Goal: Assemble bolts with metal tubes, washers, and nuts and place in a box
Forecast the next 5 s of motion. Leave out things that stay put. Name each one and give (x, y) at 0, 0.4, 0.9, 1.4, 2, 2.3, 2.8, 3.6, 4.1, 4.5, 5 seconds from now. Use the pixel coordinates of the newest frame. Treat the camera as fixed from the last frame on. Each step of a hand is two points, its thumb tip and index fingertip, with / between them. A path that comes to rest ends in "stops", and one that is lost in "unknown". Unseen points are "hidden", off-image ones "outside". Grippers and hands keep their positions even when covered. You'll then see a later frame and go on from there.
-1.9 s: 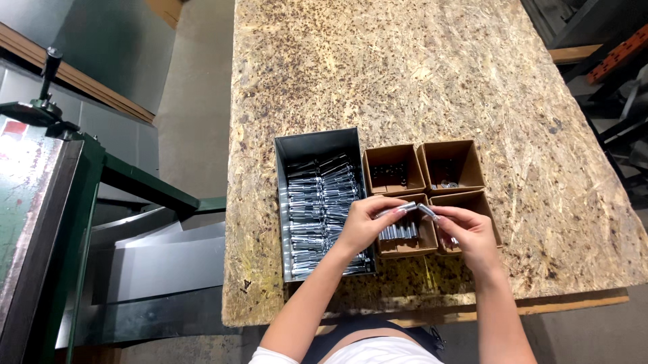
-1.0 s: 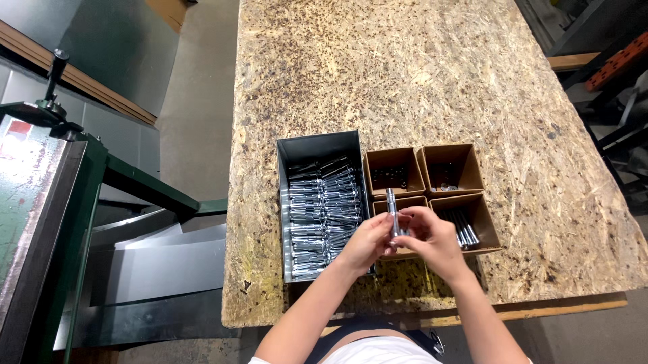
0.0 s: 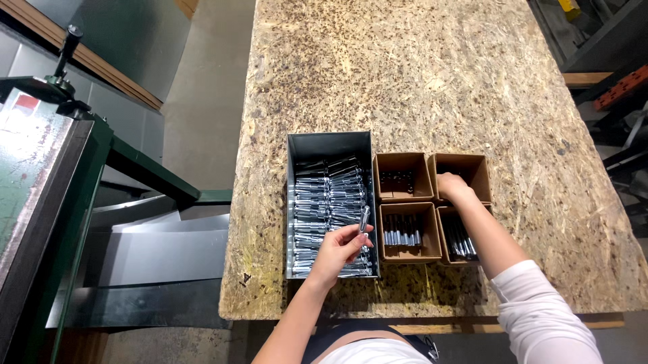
steel bolt: (364, 219) (367, 221) (371, 222) (410, 217) (422, 210) (415, 210) (373, 201) (347, 209) (348, 210) (353, 208) (390, 210)
shiny metal tube: (363, 223) (366, 225) (369, 225) (408, 219) (420, 212) (413, 213) (372, 204) (345, 212) (347, 212) (352, 211) (388, 211)
small metal washer: hidden hidden hidden (445, 192) (438, 199) (428, 201) (379, 191) (354, 198) (356, 200) (361, 198) (404, 204)
left hand: (366, 234)/(371, 226) (369, 237)/(374, 230) (372, 240)/(375, 230) (402, 234)/(407, 212) (411, 225)/(417, 207) (406, 224)/(411, 206) (366, 216)/(369, 200) (340, 224)/(343, 208) (341, 225)/(345, 208) (346, 223)/(348, 207) (379, 222)/(386, 205)
right hand: (429, 187)/(432, 186) (444, 190)/(444, 189) (453, 178)/(453, 179) (448, 195)/(444, 184) (439, 206)/(439, 194) (428, 209)/(425, 195) (408, 185)/(404, 179) (400, 190)/(396, 191) (407, 191)/(404, 196) (401, 192)/(400, 190) (405, 200)/(404, 190)

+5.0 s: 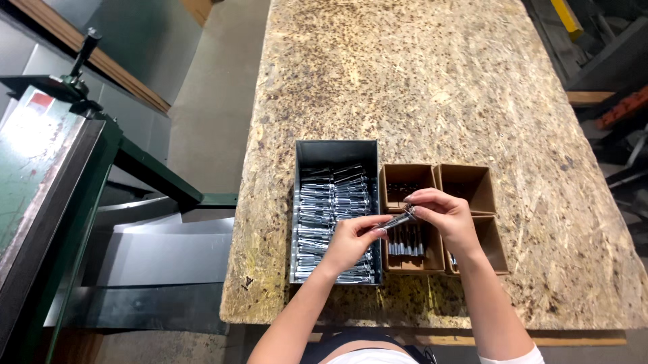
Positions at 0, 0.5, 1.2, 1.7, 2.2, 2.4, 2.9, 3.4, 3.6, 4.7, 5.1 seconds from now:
right hand: (410, 211)/(410, 201) (419, 220)/(420, 207) (421, 215)/(417, 210) (420, 218)/(419, 217) (420, 216)/(417, 215) (421, 213)/(418, 210) (417, 202)/(417, 199) (420, 202)/(416, 193) (420, 206)/(417, 198) (412, 213)/(413, 219) (413, 213)/(423, 228)

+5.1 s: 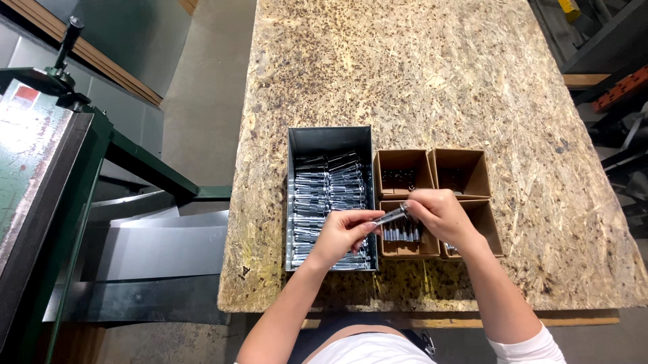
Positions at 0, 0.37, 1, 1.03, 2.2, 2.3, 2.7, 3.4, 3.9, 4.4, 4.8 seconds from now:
steel bolt: (392, 215) (370, 226) hidden hidden hidden hidden hidden hidden hidden hidden hidden
shiny metal tube: (390, 216) (370, 226) hidden hidden hidden hidden hidden hidden hidden hidden hidden
steel bolt: hidden hidden hidden hidden hidden hidden hidden (461, 221) (465, 204) (422, 219) (422, 221)
shiny metal tube: hidden hidden hidden hidden hidden hidden hidden hidden (422, 217) (389, 214) (387, 210)
left hand: (375, 226)/(382, 212) (358, 237)/(367, 222) (319, 236)/(322, 237) (318, 237)/(322, 238) (350, 228)/(348, 226) (357, 228)/(356, 227) (374, 230)/(372, 230) (416, 227)/(414, 229) (415, 222)/(417, 216) (391, 217)/(393, 209) (391, 215)/(391, 206)
right hand: (406, 201)/(416, 216) (381, 212)/(392, 226) (389, 209)/(386, 217) (393, 209)/(390, 217) (458, 220)/(457, 221) (453, 232)/(459, 231) (443, 233)/(457, 230) (453, 230)/(463, 235) (478, 214)/(470, 204) (435, 224)/(428, 217) (436, 230)/(427, 219)

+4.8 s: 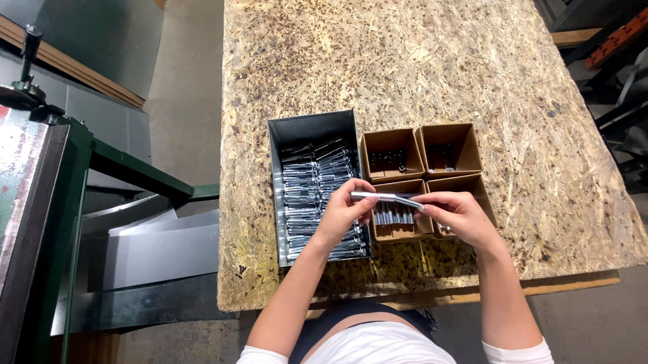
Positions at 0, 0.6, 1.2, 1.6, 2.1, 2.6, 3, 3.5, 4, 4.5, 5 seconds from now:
steel bolt: (409, 203) (391, 205) (357, 187) (339, 197) (339, 210) (333, 209) (327, 211) (331, 206) (330, 211) (359, 203) (349, 202)
shiny metal tube: (373, 195) (379, 195) (360, 191) (339, 201) (337, 214) (332, 213) (326, 215) (329, 210) (328, 215) (357, 205) (348, 205)
small metal washer: hidden hidden hidden hidden hidden hidden hidden hidden (442, 142) (377, 184) (355, 190)
left hand: (376, 199)/(376, 190) (373, 191)/(378, 188) (372, 196)/(376, 192) (346, 214)/(347, 197) (342, 228)/(341, 209) (335, 226)/(332, 210) (328, 226)/(326, 211) (331, 224)/(329, 208) (330, 225)/(329, 209) (353, 221)/(355, 203) (344, 219)/(346, 202)
right hand: (423, 210)/(414, 201) (409, 228)/(398, 189) (377, 218)/(375, 189) (438, 164)/(439, 161) (441, 160)/(440, 160) (441, 159)/(443, 159) (445, 150)/(445, 149) (430, 157)/(435, 152) (439, 143)/(439, 136) (383, 189)/(378, 179) (369, 196)/(363, 166)

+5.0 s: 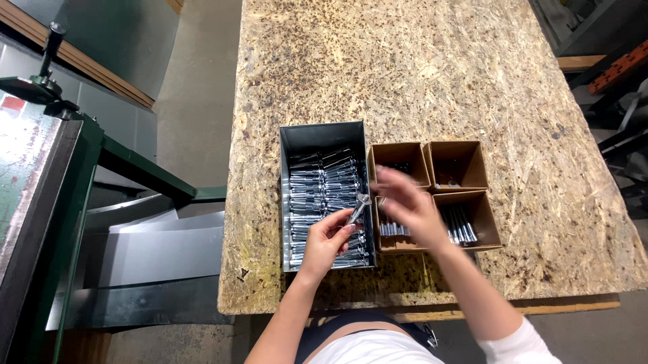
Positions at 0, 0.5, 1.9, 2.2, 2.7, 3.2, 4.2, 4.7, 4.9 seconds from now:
steel bolt: (357, 211) (347, 213) (373, 222) (371, 225) (366, 230) (362, 228) (369, 209) stops
shiny metal tube: (356, 213) (346, 215) (372, 223) (371, 225) (365, 231) (362, 229) (368, 209) stops
small metal washer: (363, 199) (355, 200) (385, 211) (384, 212) (382, 215) (378, 214) (383, 202) (385, 201) (383, 196)
small hex nut: hidden hidden (388, 208) (387, 210) (385, 213) (380, 212) (386, 200) (388, 199) (387, 194)
left hand: (352, 228)/(354, 211) (343, 228)/(345, 213) (361, 237)/(371, 223) (358, 237)/(370, 225) (352, 238)/(371, 238) (350, 233)/(368, 235) (350, 220)/(364, 208) stops
right hand: (379, 206)/(374, 176) (383, 177)/(374, 170) (392, 209)/(384, 203) (390, 209)/(382, 204) (386, 211)/(379, 209) (381, 209)/(374, 207) (383, 192)/(397, 208) (391, 194)/(391, 203) (394, 196)/(384, 181)

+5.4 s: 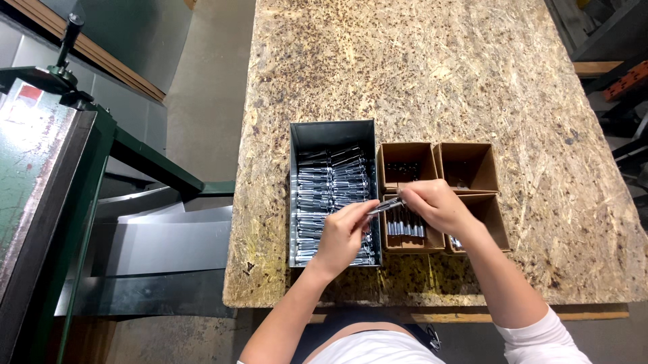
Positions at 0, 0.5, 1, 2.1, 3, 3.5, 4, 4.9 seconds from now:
steel bolt: (385, 206) (381, 207) (346, 214) hidden hidden hidden hidden hidden
shiny metal tube: (384, 207) (380, 208) (345, 214) hidden hidden hidden hidden hidden
steel bolt: hidden hidden hidden hidden hidden hidden (475, 206) (444, 205)
left hand: (365, 216)/(378, 203) (364, 219)/(375, 206) (343, 223)/(347, 211) (319, 243)/(322, 248) (342, 198)/(344, 199) (398, 210)/(400, 209) (411, 214)/(412, 216) (413, 200)/(418, 184)
right hand: (401, 190)/(412, 210) (398, 197)/(400, 201) (353, 206)/(364, 214) (431, 196)/(430, 211) (465, 223)/(471, 225) (470, 220)/(471, 221) (476, 203)/(473, 191) (446, 213)/(436, 198)

